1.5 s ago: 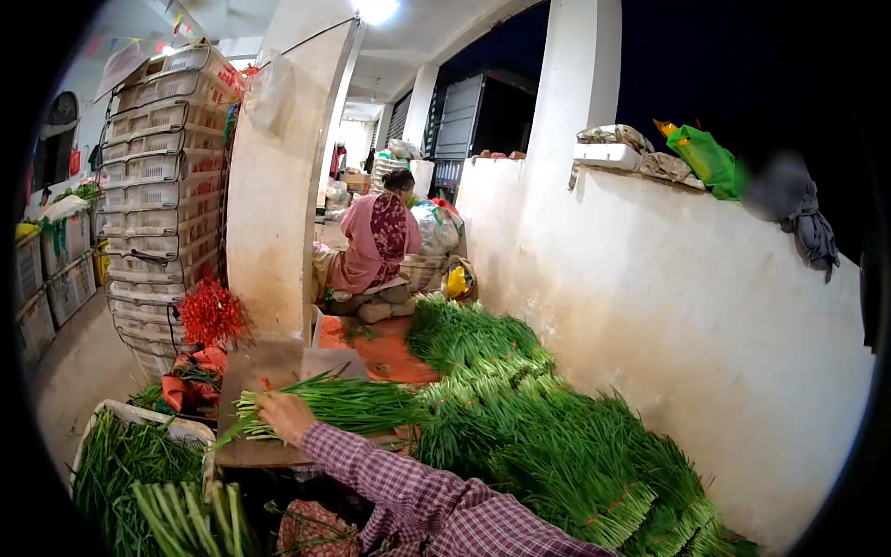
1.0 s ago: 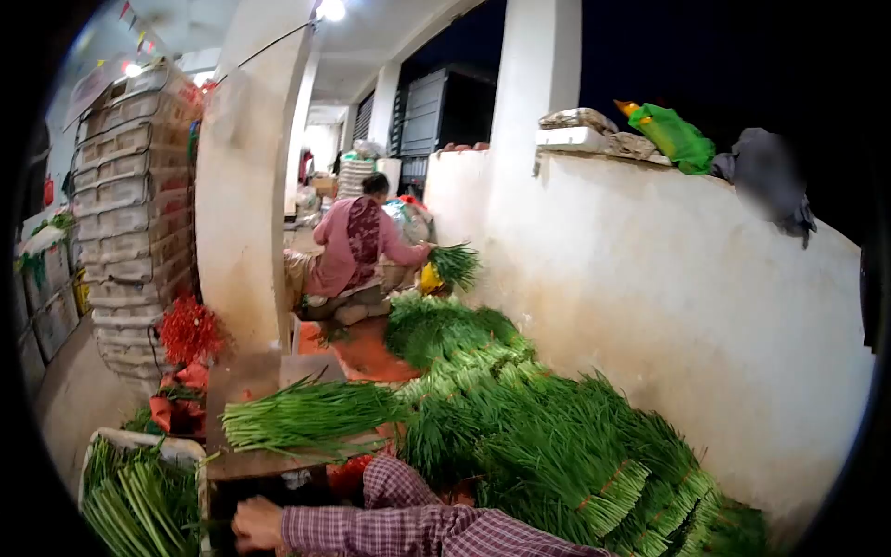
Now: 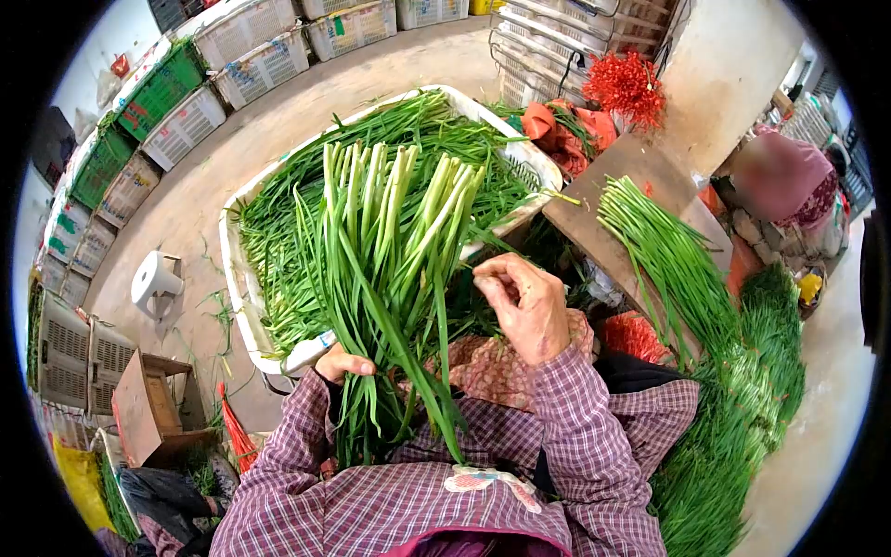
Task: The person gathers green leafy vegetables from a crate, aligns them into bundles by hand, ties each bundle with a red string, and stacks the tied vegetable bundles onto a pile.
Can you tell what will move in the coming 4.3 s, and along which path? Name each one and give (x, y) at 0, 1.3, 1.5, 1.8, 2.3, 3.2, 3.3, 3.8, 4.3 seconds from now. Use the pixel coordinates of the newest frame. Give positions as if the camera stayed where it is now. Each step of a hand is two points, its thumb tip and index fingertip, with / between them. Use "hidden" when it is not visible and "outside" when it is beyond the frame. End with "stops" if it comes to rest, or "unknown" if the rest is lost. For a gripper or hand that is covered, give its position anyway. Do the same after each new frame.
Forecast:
large bunch of garlic chives: (387, 278) (383, 291) (382, 291) (376, 294) (365, 289) (355, 285) (354, 287) (365, 289) (381, 290)
left hand: (368, 369)/(378, 334) (372, 377)/(383, 338) (364, 381)/(380, 344) (362, 378)/(379, 341) (338, 369)/(382, 341) (343, 370)/(384, 344) (346, 368)/(386, 343) (350, 369)/(388, 347) (355, 373)/(390, 355)
right hand: (480, 281)/(484, 277) (496, 303)/(499, 296) (495, 288)/(505, 285) (446, 327)/(453, 312) (431, 330)/(438, 324) (403, 303)/(408, 301) (405, 304)/(407, 309) (465, 232)/(462, 244) (455, 263)/(468, 244)

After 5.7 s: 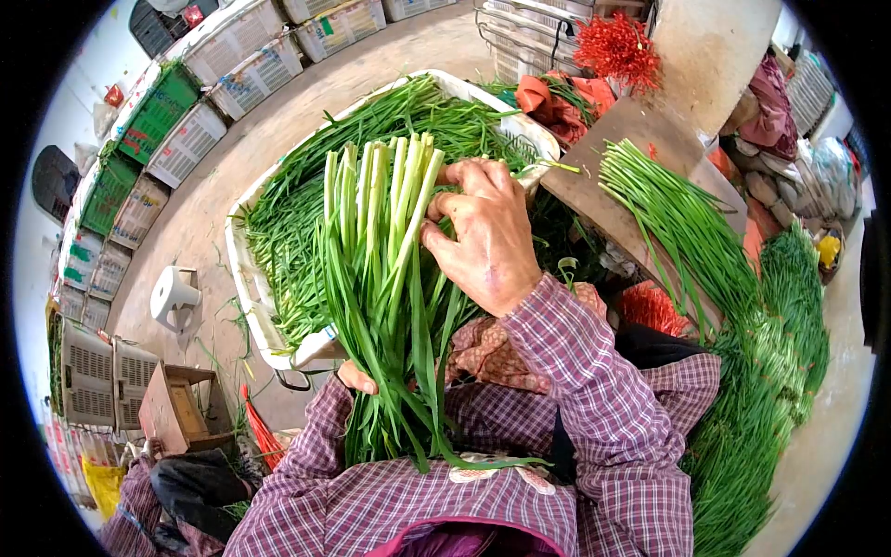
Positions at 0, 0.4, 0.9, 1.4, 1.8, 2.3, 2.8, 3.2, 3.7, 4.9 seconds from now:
large bunch of garlic chives: (381, 283) (384, 284) (386, 288) (391, 291) (383, 300) (381, 305) (379, 305) (374, 294) (383, 292) (412, 245)
left hand: (367, 360)/(397, 349) (366, 378)/(394, 352) (350, 384)/(393, 347) (359, 378)/(397, 345) (353, 377)/(395, 343) (349, 370)/(399, 339) (346, 366)/(399, 335) (345, 375)/(391, 341) (346, 381)/(386, 347) (440, 306)/(437, 267)
right hand: (425, 227)/(432, 210) (445, 216)/(456, 209) (525, 179)/(507, 174) (495, 211)/(483, 190) (422, 271)/(419, 249) (417, 248)/(420, 238) (610, 144)/(607, 133) (503, 253)/(511, 228) (480, 241)/(484, 238) (423, 279)/(453, 197)

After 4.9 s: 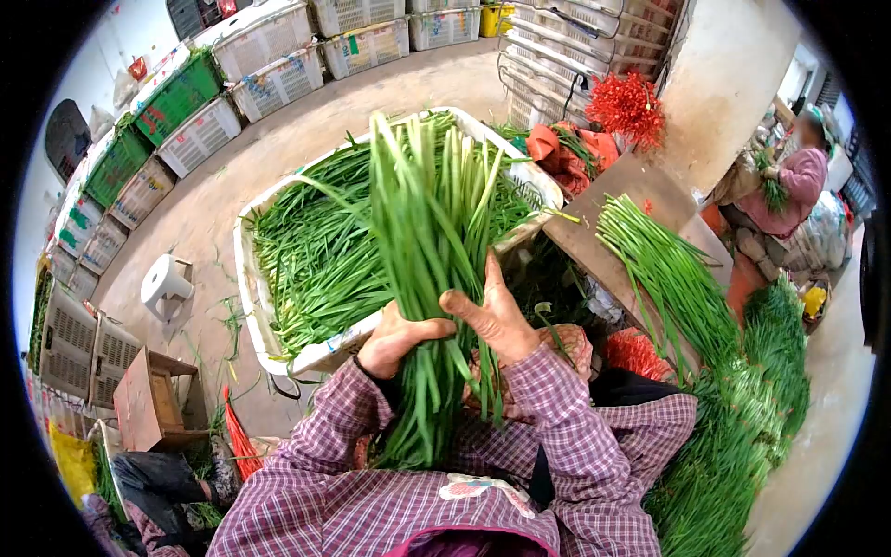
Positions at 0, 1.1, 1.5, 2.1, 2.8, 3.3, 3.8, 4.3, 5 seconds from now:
large bunch of garlic chives: (432, 272) (574, 302) (520, 357) (536, 365) (525, 385) (518, 356) (536, 351) (534, 349) (521, 346)
left hand: (450, 330)/(448, 295) (426, 257)/(481, 246) (419, 246)/(483, 205) (470, 256)/(514, 217) (505, 249)/(521, 227) (475, 247)/(510, 224) (485, 259)/(527, 226) (504, 250)/(523, 227) (505, 212)/(521, 178)
right hand: (445, 302)/(471, 234) (601, 339)/(543, 306) (535, 362)/(543, 348) (518, 317)/(537, 265) (468, 312)/(475, 286) (763, 174)/(744, 160) (543, 212)/(541, 206) (527, 255)/(549, 214) (517, 251)/(514, 265)

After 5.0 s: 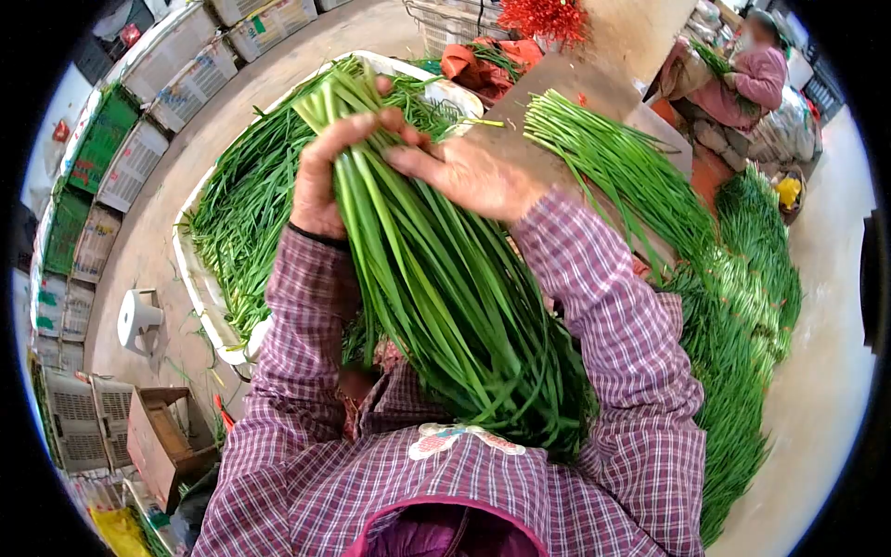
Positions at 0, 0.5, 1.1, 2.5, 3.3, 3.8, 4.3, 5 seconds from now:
large bunch of garlic chives: (434, 265) (321, 144) (189, 74) (619, 14) (625, 133) (631, 140) (636, 147) (634, 147)
left hand: (360, 118)/(387, 82) (156, 37)/(179, 9) (357, 82)/(383, 27) unknown
right hand: (392, 158)/(417, 180) (489, 205)/(490, 176) (499, 211)/(498, 188) (447, 111)/outside (625, 168)/(636, 119) (615, 165)/(619, 116) (617, 176)/(637, 125) (604, 170)/(628, 118)

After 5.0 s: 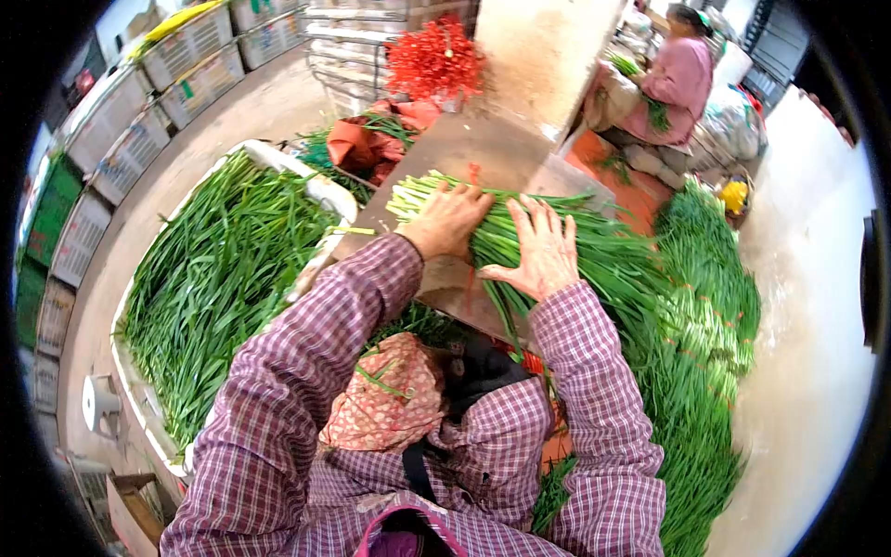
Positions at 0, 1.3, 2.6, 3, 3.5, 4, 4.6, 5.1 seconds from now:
large bunch of garlic chives: (522, 240) (512, 258) stops
small bunch of garlic chives: hidden (211, 371) (194, 382) (188, 380) (188, 373) (151, 354) (169, 348) (201, 355)
left hand: (469, 243)/(488, 198) (168, 414)/(152, 392) (174, 435)/(158, 420) (155, 441)/(150, 413) (164, 450)/(152, 423) (169, 440)/(168, 435) (148, 405)/(142, 391) (163, 412)/(153, 393)
right hand: (487, 272)/(515, 201) (486, 251)/(491, 208) (188, 406)/(152, 368) (180, 444)/(140, 404) (169, 431)/(156, 412) (110, 362)/(121, 357) (127, 383)/(124, 364) (152, 417)/(137, 383)

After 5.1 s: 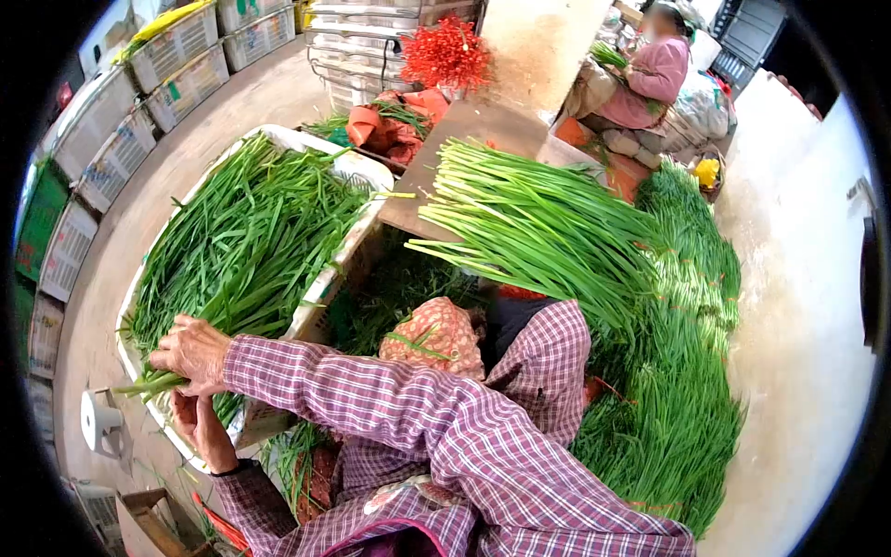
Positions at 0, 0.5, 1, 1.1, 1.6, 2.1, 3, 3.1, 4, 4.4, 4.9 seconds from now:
small bunch of garlic chives: (244, 323) (242, 323) (242, 324) (243, 320) (204, 308) (300, 28) (308, 270) (295, 307) (276, 356) (288, 355) (317, 366)
left hand: (196, 394)/(180, 376) (187, 390)/(181, 376) (188, 391)/(179, 375) (187, 392)/(171, 377) (233, 365)/(225, 354) (234, 368)/(209, 341) (347, 369)/(304, 284) (323, 394)/(309, 328) (273, 438)/(324, 361) (290, 433)/(335, 374) (272, 430)/(342, 368)
right hand: (183, 401)/(164, 364) (178, 392)/(169, 361) (181, 383)/(181, 359) (179, 379)/(180, 354) (143, 347)/(149, 328) unknown

